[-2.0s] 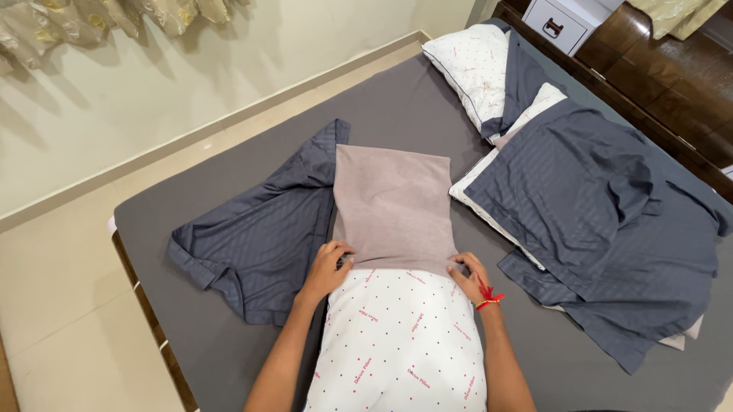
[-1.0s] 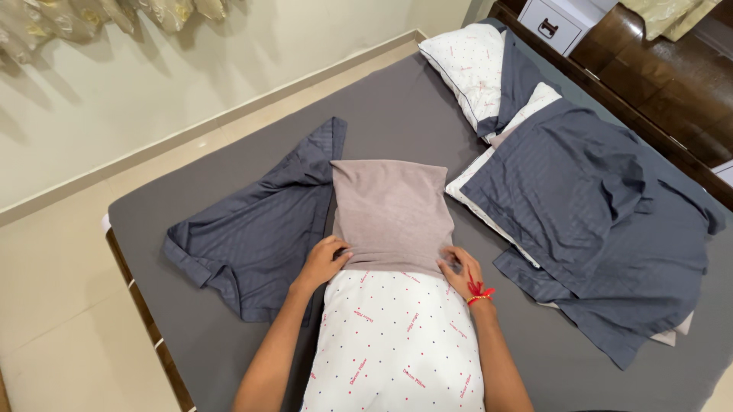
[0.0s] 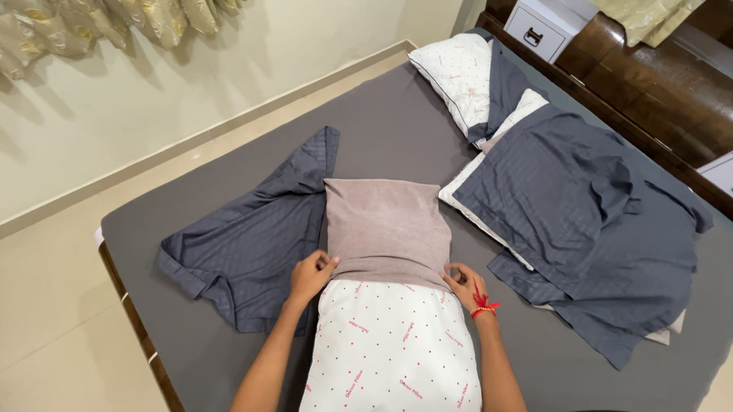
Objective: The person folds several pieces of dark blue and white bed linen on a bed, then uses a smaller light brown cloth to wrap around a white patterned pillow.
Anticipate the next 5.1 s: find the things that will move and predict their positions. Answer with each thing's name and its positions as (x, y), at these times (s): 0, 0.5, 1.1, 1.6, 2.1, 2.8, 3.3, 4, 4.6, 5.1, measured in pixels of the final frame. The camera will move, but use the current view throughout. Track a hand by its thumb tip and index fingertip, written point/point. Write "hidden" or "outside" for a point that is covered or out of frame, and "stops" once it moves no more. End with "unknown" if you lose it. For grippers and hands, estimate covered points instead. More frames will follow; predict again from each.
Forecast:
light brown pillowcase: (386, 232) (388, 235) (385, 241) (390, 241) (396, 245) (385, 248) (385, 245) (386, 246) (389, 246) (396, 251)
left hand: (335, 258)/(328, 262) (351, 262)/(345, 262) (336, 263)/(328, 277) (364, 260)/(359, 260) (347, 260)/(345, 248) (342, 265)/(340, 261) (340, 258)/(341, 248) (340, 260)/(341, 254) (396, 251)/(388, 236) (390, 264)/(384, 242)
right hand: (443, 275)/(447, 273) (451, 274)/(451, 274) (451, 283)/(448, 292) (452, 280)/(450, 280) (451, 282)/(452, 282) (422, 265)/(423, 264) (398, 257)/(400, 250) (393, 260)/(395, 260) (427, 259)/(430, 249) (450, 276)/(449, 275)

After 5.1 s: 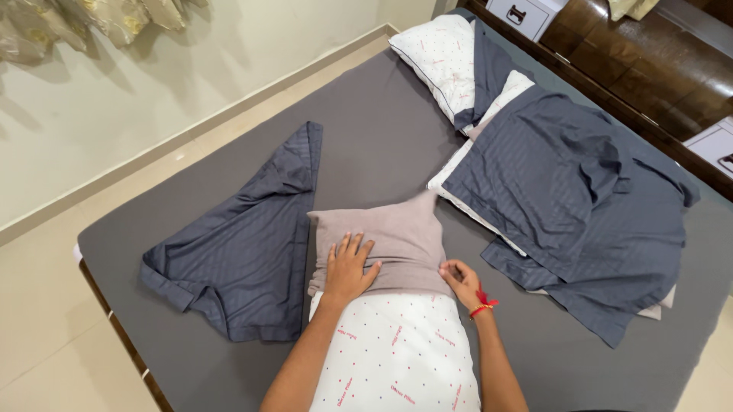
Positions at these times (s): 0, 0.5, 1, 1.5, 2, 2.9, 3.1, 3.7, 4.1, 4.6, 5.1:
white dotted pillow: (393, 344) (393, 347) (391, 345) (386, 343) (381, 337) (378, 344) (378, 344) (396, 349) stops
left hand: (378, 264)/(371, 242) (382, 267)/(374, 244) (379, 263)/(376, 253) (340, 255)/(338, 248) (323, 252)/(325, 247) (328, 265)/(328, 266) (331, 263)/(323, 272) (389, 254)/(376, 232) (384, 261)/(370, 237) (371, 252)/(348, 230) (348, 264)/(325, 255)
right hand: (440, 270)/(439, 269) (439, 274)/(440, 262) (445, 271)/(444, 270) (434, 265)/(438, 266) (401, 256)/(404, 253) (379, 264)/(383, 263) (377, 259)/(389, 258) (440, 259)/(440, 260) (444, 264)/(441, 265) (442, 270)/(438, 267) (450, 280)/(444, 274)

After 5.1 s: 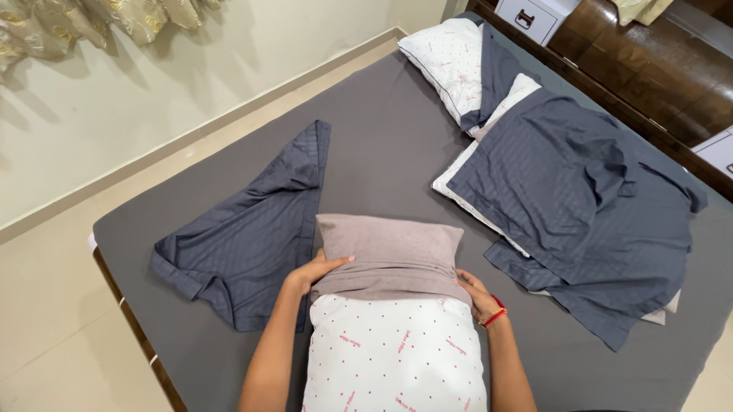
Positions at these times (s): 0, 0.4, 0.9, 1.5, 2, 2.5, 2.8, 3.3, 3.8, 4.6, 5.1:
light brown pillowcase: (389, 259) (385, 253) (383, 259) (378, 254) (377, 258) (384, 255) (388, 260) (388, 259) (385, 257) (380, 255) (374, 256)
white dotted pillow: (394, 347) (390, 343) (387, 354) (383, 347) (382, 347) (391, 345) (391, 350) (393, 347) (392, 346) (380, 348) (379, 347)
left hand: (352, 259)/(329, 250) (348, 252)/(341, 240) (355, 278)/(354, 270) (330, 272)/(327, 270) (324, 270)/(321, 270) (376, 242)/(374, 227) (375, 249)/(372, 232) (396, 248)/(382, 228) (384, 251)/(370, 232) (330, 260)/(331, 247) (315, 274)/(319, 276)
right hand: (452, 277)/(447, 272) (439, 259)/(440, 248) (383, 263)/(382, 250) (369, 263)/(372, 260) (371, 262)/(376, 262) (431, 260)/(435, 258) (444, 279)/(448, 292) (454, 289)/(445, 290) (453, 288)/(445, 283) (391, 264)/(393, 259) (378, 266)/(380, 260)

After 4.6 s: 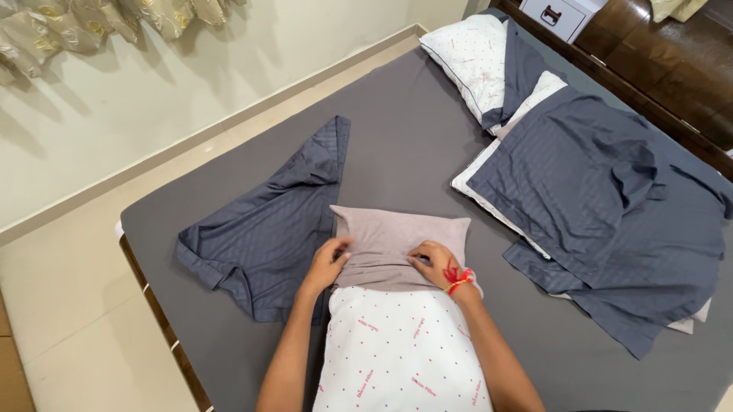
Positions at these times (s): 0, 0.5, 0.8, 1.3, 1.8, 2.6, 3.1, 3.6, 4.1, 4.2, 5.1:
light brown pillowcase: (400, 251) (393, 252) (392, 253) (398, 249) (404, 255) (403, 252) (400, 251) (396, 255) (406, 252) (398, 252) (405, 226)
white dotted pillow: (397, 343) (396, 342) (393, 346) (404, 339) (408, 347) (406, 344) (402, 346) (405, 345) (411, 341) (407, 339) (406, 311)
left hand: (350, 254)/(351, 241) (334, 266)/(338, 269) (336, 268)/(335, 266) (402, 248)/(393, 227) (402, 255)/(393, 229) (386, 252)/(383, 245) (387, 259)/(385, 254) (351, 266)/(351, 263) (347, 261)/(347, 258) (344, 263)/(345, 257) (358, 239)/(352, 230)
right hand: (411, 260)/(413, 255) (399, 262)/(400, 256) (397, 284)/(398, 282) (437, 273)/(445, 274) (453, 281)/(462, 292) (447, 270)/(448, 261) (420, 256)/(424, 255) (431, 260)/(435, 256) (462, 265)/(463, 264) (459, 262)/(464, 260) (446, 248)/(446, 243)

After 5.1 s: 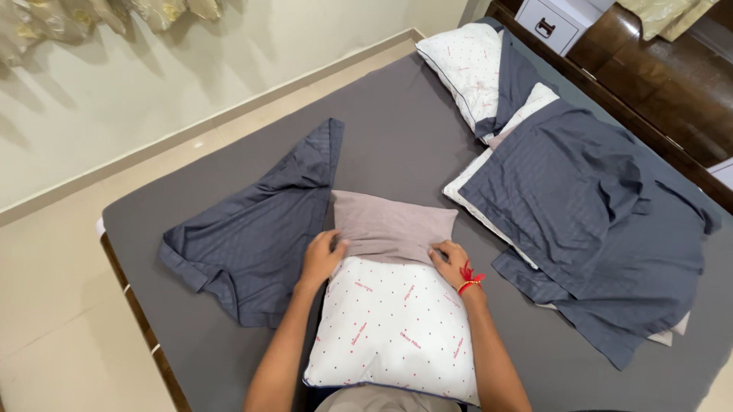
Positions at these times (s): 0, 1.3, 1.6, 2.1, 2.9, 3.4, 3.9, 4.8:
light brown pillowcase: (392, 231) (384, 234) (388, 232) (396, 238) (391, 209) (385, 165) (336, 141) (383, 211)
white dotted pillow: (393, 316) (383, 326) (387, 328) (396, 333) (352, 310) (344, 283) (377, 257) (389, 296)
left hand: (345, 244)/(339, 235) (351, 277)/(339, 267) (386, 251)/(383, 244) (380, 259)/(374, 255) (419, 247)/(394, 212) (348, 189)/(343, 185) (318, 198)/(325, 188) (360, 233)/(356, 219)
right hand: (432, 252)/(433, 248) (371, 275)/(379, 265) (384, 274)/(387, 259) (442, 272)/(443, 271) (434, 252)/(427, 228) (384, 254)/(391, 232) (432, 210)/(442, 181) (435, 268)/(440, 252)

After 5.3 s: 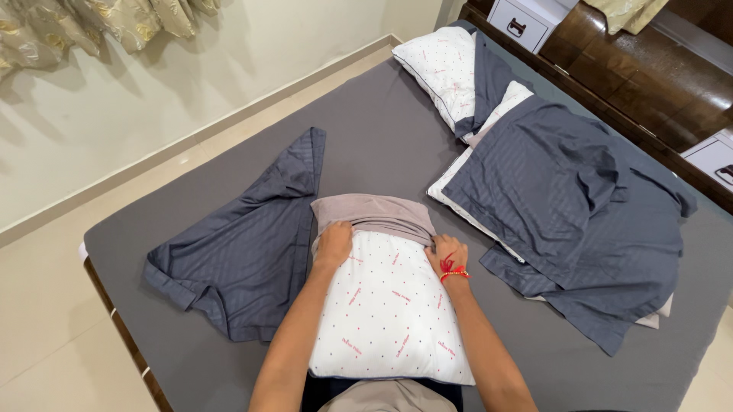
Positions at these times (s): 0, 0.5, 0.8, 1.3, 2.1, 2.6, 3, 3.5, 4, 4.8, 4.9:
light brown pillowcase: (373, 217) (376, 223) (375, 224) (376, 223) (372, 224) (374, 224) (375, 225) (379, 236) (379, 244) stops
white dotted pillow: (387, 301) (385, 308) (383, 311) (381, 310) (380, 311) (384, 312) (384, 313) (382, 322) (385, 329) (384, 337) (383, 340)
left hand: (352, 228)/(350, 228) (367, 248)/(368, 239) (373, 251)/(367, 246) (376, 252)/(370, 241) (382, 239)/(376, 245) (377, 254)/(377, 251) (363, 247)/(365, 243) (321, 282)/(314, 271) (331, 274)/(337, 269) (359, 267)/(358, 262) (363, 279)/(362, 271)
right hand: (428, 249)/(432, 239) (416, 252)/(418, 248) (411, 242)/(415, 240) (403, 244)/(405, 242) (396, 250)/(398, 247) (414, 247)/(412, 237) (410, 252)/(415, 241) (441, 285)/(452, 273) (452, 293)/(451, 272) (416, 270)/(417, 259) (412, 265)/(413, 257)

